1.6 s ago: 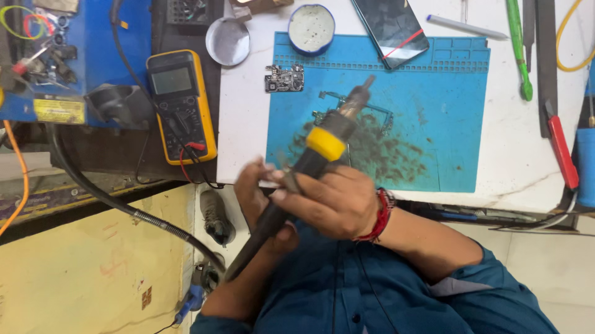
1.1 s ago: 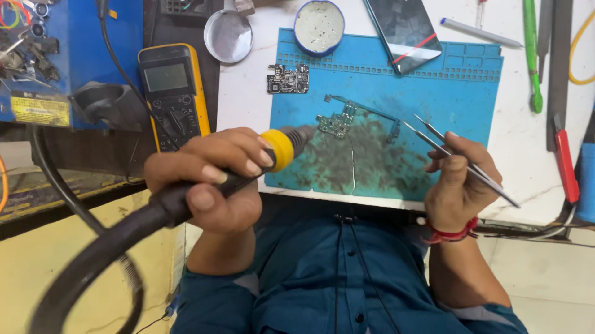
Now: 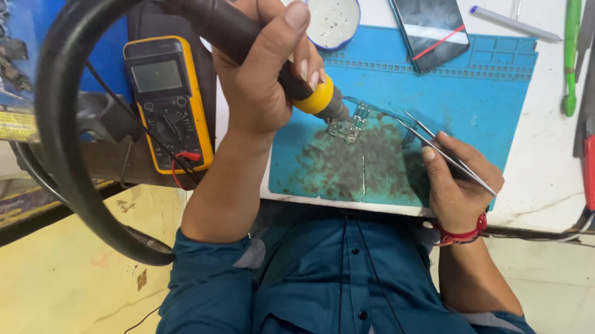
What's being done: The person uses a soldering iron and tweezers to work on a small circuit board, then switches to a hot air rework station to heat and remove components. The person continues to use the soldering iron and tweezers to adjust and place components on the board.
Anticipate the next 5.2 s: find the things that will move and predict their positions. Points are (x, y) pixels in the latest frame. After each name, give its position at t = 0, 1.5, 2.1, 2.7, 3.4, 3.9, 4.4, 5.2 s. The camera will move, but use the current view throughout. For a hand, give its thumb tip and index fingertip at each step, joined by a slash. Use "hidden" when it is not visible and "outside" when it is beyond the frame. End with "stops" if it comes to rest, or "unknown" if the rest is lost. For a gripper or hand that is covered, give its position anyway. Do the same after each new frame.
black hot air gun with yellow collar: (294, 82) (303, 87) (301, 88) (304, 91) (304, 94) stops
metal tweezers: (450, 156) (450, 163) (449, 162) (407, 164) stops
left hand: (296, 17)/(279, 45) (314, 21)/(299, 60) (311, 20)/(297, 59) (316, 28)/(305, 62) (320, 28)/(312, 68) (319, 30)/(311, 69) (322, 30)/(311, 69) (325, 33)/(316, 66)
right hand: (429, 151)/(441, 138) (430, 154)/(436, 144) (430, 154)/(436, 144) (389, 159)/(391, 148) stops

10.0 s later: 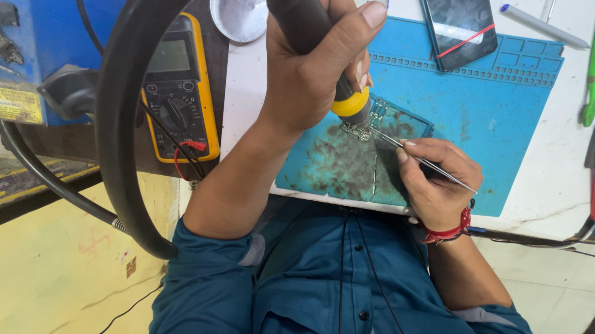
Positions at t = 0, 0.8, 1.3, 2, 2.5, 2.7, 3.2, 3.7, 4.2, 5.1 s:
black hot air gun with yellow collar: (342, 87) (341, 87) (341, 88) (342, 87) (340, 86) (332, 81) (299, 66) (302, 67) (306, 69) (307, 71)
metal tweezers: (425, 161) (424, 160) (424, 159) (424, 160) (426, 160) (431, 157) (463, 148) (463, 150) (458, 151) (458, 152)
left hand: (373, 16)/(353, 52) (377, 13)/(354, 53) (378, 10)/(355, 53) (377, 12)/(357, 53) (373, 10)/(354, 53) (353, 7)/(350, 37) outside/(283, 22) outside/(289, 20) outside/(304, 25) outside/(305, 25)
right hand: (403, 154)/(408, 145) (403, 153)/(408, 144) (404, 152)/(409, 142) (403, 152)/(408, 142) (406, 152)/(412, 145) (413, 149)/(421, 143) (444, 143)/(458, 134) (447, 138)/(454, 139) (441, 140)/(448, 141) (442, 141)/(448, 142)

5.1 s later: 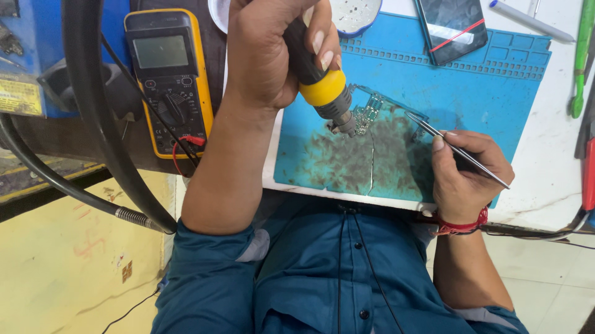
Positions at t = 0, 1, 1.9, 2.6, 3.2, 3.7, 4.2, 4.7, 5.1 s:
black hot air gun with yellow collar: (310, 69) (335, 81) (315, 70) (310, 69) (310, 68) (312, 71) (306, 70) (301, 64) (300, 60)
metal tweezers: (457, 150) (416, 163) (438, 187) (433, 190) (436, 188) (426, 161) (434, 191) (419, 192) (393, 192)
left hand: outside/(307, 23) (368, 5)/(372, 32) outside/(310, 25) outside/(303, 27) outside/(301, 27) outside/(310, 32) outside/(298, 30) outside/(289, 23) outside/(284, 20)
right hand: (441, 139)/(447, 140) (399, 155)/(405, 151) (419, 183)/(427, 176) (416, 186)/(424, 181) (418, 181)/(426, 177) (407, 157)/(414, 156) (415, 183)/(426, 179) (403, 181)/(409, 180) (384, 185)/(383, 182)

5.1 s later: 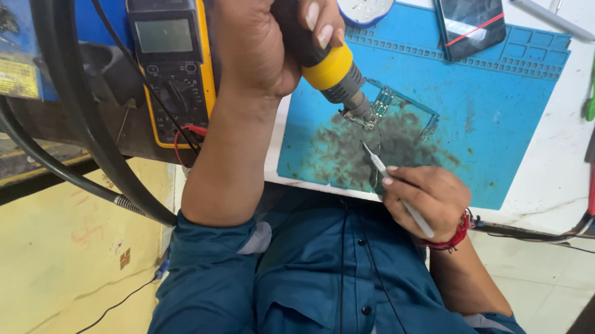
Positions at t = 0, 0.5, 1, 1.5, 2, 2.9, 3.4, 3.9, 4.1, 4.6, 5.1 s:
black hot air gun with yellow collar: (311, 50) (314, 53) (313, 53) (303, 49) (301, 55) (308, 70) (309, 68) (316, 62) (334, 64) (352, 80) (354, 82)
metal tweezers: (398, 189) (408, 182) (408, 181) (407, 183) (411, 179) (409, 177) (410, 177) (429, 158) stops
left hand: outside/(296, 7) outside/(305, 13) outside/(302, 13) outside/(288, 8) outside/(288, 13) outside/(325, 22) outside/(327, 20) outside/(314, 25) outside/(345, 26) (395, 10)/(375, 51) (399, 16)/(377, 55)
right hand: (389, 182)/(389, 179) (391, 175)/(400, 169) (389, 175)/(401, 169) (387, 176)/(398, 171) (394, 173)/(402, 168) (392, 173)/(398, 169) (392, 172)/(399, 167) (408, 152)/(418, 146) stops

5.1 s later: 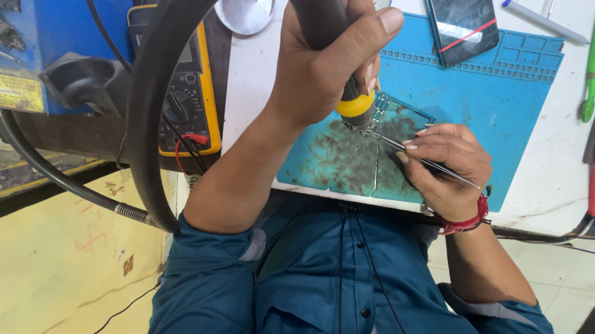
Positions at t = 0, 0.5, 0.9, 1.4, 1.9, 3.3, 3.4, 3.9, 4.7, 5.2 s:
metal tweezers: (425, 160) (425, 159) (425, 159) (429, 159) (425, 163) (411, 167) stops
left hand: (390, 20)/(369, 59) (390, 22)/(371, 59) (391, 22)/(371, 59) (390, 23)/(369, 57) (390, 23)/(354, 58) (399, 33)/(361, 68) (399, 34)/(361, 68) (402, 37)/(362, 71) stops
right hand: (403, 156)/(412, 147) (403, 156)/(411, 147) (402, 155)/(411, 147) (405, 153)/(416, 146) (409, 159)/(423, 147) (397, 162)/(409, 153) stops

